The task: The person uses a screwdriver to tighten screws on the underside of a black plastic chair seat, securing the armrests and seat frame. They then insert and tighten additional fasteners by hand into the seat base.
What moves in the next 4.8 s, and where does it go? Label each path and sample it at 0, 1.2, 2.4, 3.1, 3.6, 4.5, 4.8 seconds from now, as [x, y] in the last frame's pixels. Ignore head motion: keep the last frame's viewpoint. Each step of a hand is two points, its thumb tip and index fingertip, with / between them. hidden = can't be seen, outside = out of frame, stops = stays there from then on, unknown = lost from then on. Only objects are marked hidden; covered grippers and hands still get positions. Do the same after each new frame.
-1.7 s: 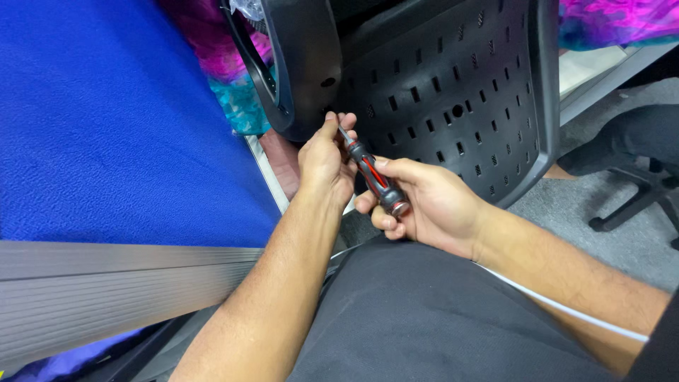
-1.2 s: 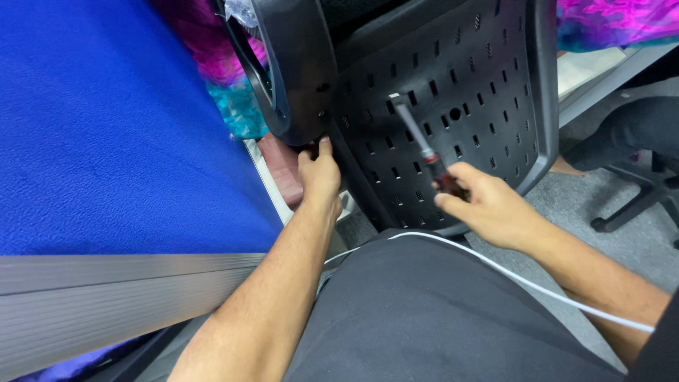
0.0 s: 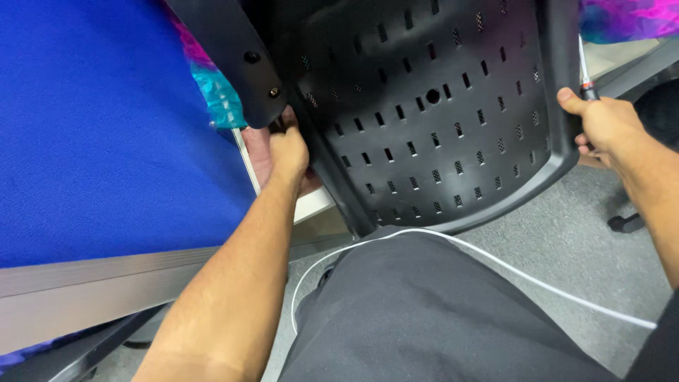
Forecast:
red and black screwdriver: [588, 90] outside outside outside outside [597, 70] [521, 119]
black slotted plastic chair shell: [429, 97] [409, 111] [409, 115] [413, 116] [410, 116] [406, 110] [404, 103]
left hand: [286, 109]/[300, 122] [271, 116]/[271, 114] [273, 122]/[275, 123] [278, 125]/[279, 125] [278, 121]/[276, 123] [309, 133]/[286, 121] [312, 136]/[283, 131]
right hand: [560, 92]/[567, 117] outside outside outside outside [606, 90]/[601, 56] [524, 138]/[520, 109]

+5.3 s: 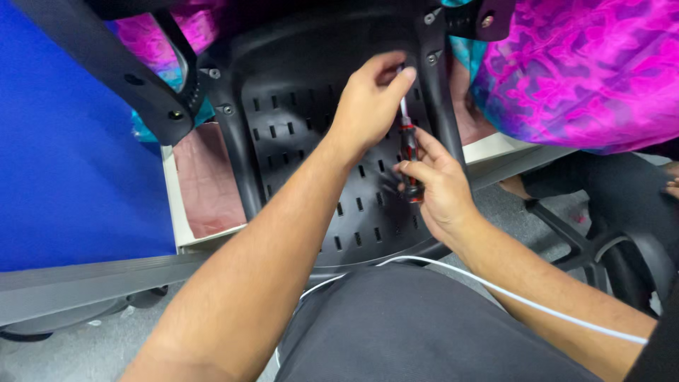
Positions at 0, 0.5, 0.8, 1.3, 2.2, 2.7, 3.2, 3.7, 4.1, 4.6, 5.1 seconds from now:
red and black screwdriver: [407, 133] [510, 28] [507, 11] [511, 50] [314, 134] [284, 151] stops
black slotted plastic chair shell: [334, 133] [334, 133] [334, 133] [334, 133] [334, 133] [334, 133] [335, 140] [319, 153] [292, 159] [277, 164] [276, 179]
small metal screw: [487, 21] [487, 21] [483, 37] [477, 59] [391, 125] [358, 150] [435, 75] [423, 105] [409, 123] [399, 162] [400, 172]
left hand: [405, 79]/[398, 65] [434, 20]/[443, 14] [445, 14]/[463, 21] [456, 62]/[462, 61] [325, 155]/[325, 150] [361, 148]/[366, 151] [294, 226]/[242, 221] [245, 249]/[221, 243] [187, 231]/[167, 217] [157, 201]/[133, 192] [355, 209]/[339, 177]
right hand: [406, 165]/[410, 132] [460, 46]/[474, 31] [461, 29]/[477, 20] [463, 70]/[468, 78] [338, 128]/[326, 98] [367, 155]/[364, 143] [442, 72]/[448, 64] [430, 103]/[433, 94] [423, 118]/[424, 110] [407, 162]/[409, 153] [406, 174]/[409, 164]

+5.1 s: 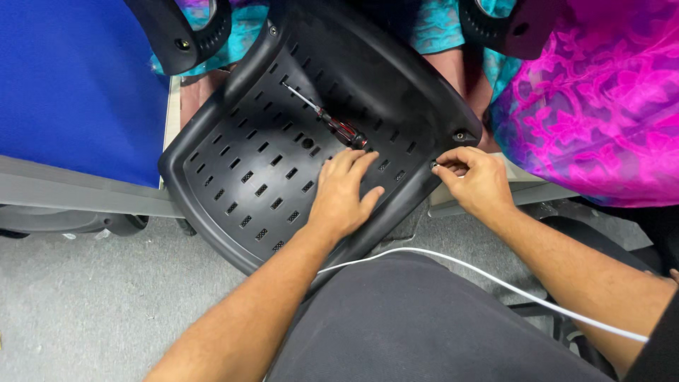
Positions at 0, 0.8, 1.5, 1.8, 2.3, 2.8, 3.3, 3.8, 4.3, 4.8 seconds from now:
left hand: [378, 191]/[370, 156] [393, 209]/[392, 173] [386, 205]/[382, 177] [389, 200]/[383, 173] [391, 201]/[384, 176] [392, 201]/[385, 176] [393, 196]/[386, 172] [432, 173]/[427, 152] [433, 175]/[425, 168] [437, 171]/[412, 169]
right hand: [437, 169]/[442, 160] [446, 170]/[445, 160] [453, 177]/[435, 169] [446, 183]/[432, 173] [450, 177]/[437, 171] [442, 181]/[443, 170] [456, 179]/[435, 167] [457, 131]/[463, 102] [454, 130]/[457, 102] [452, 132]/[455, 106]

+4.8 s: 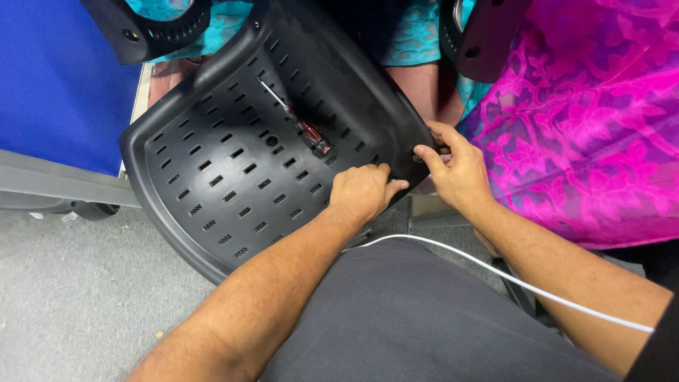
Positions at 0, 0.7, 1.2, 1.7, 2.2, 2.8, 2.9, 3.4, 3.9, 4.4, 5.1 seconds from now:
left hand: [405, 184]/[382, 180] [401, 191]/[399, 185] [393, 182]/[393, 177] [390, 182]/[388, 177] [388, 180]/[387, 175] [394, 181]/[393, 175] [394, 181]/[396, 174] [395, 183]/[391, 168] [394, 183]/[385, 176] [394, 183]/[388, 167] [397, 184]/[387, 172]

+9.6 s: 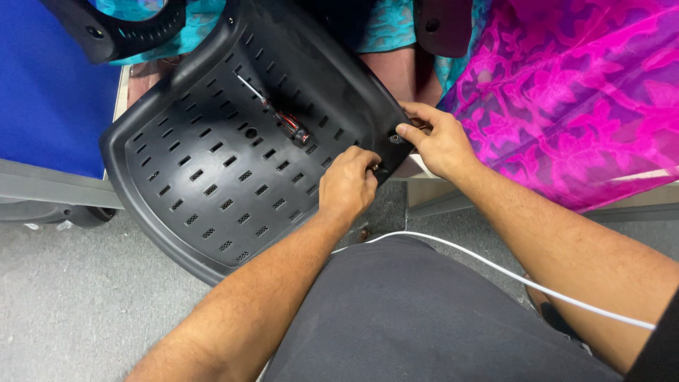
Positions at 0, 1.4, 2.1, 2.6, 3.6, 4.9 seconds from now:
small metal screw: hidden outside outside outside [421, 21] hidden
left hand: [373, 171]/[375, 163] outside outside outside [406, 19]/[411, 24] [389, 130]/[384, 141]
right hand: [399, 129]/[395, 106] outside outside outside [422, 33]/[437, 14] [407, 142]/[408, 126]

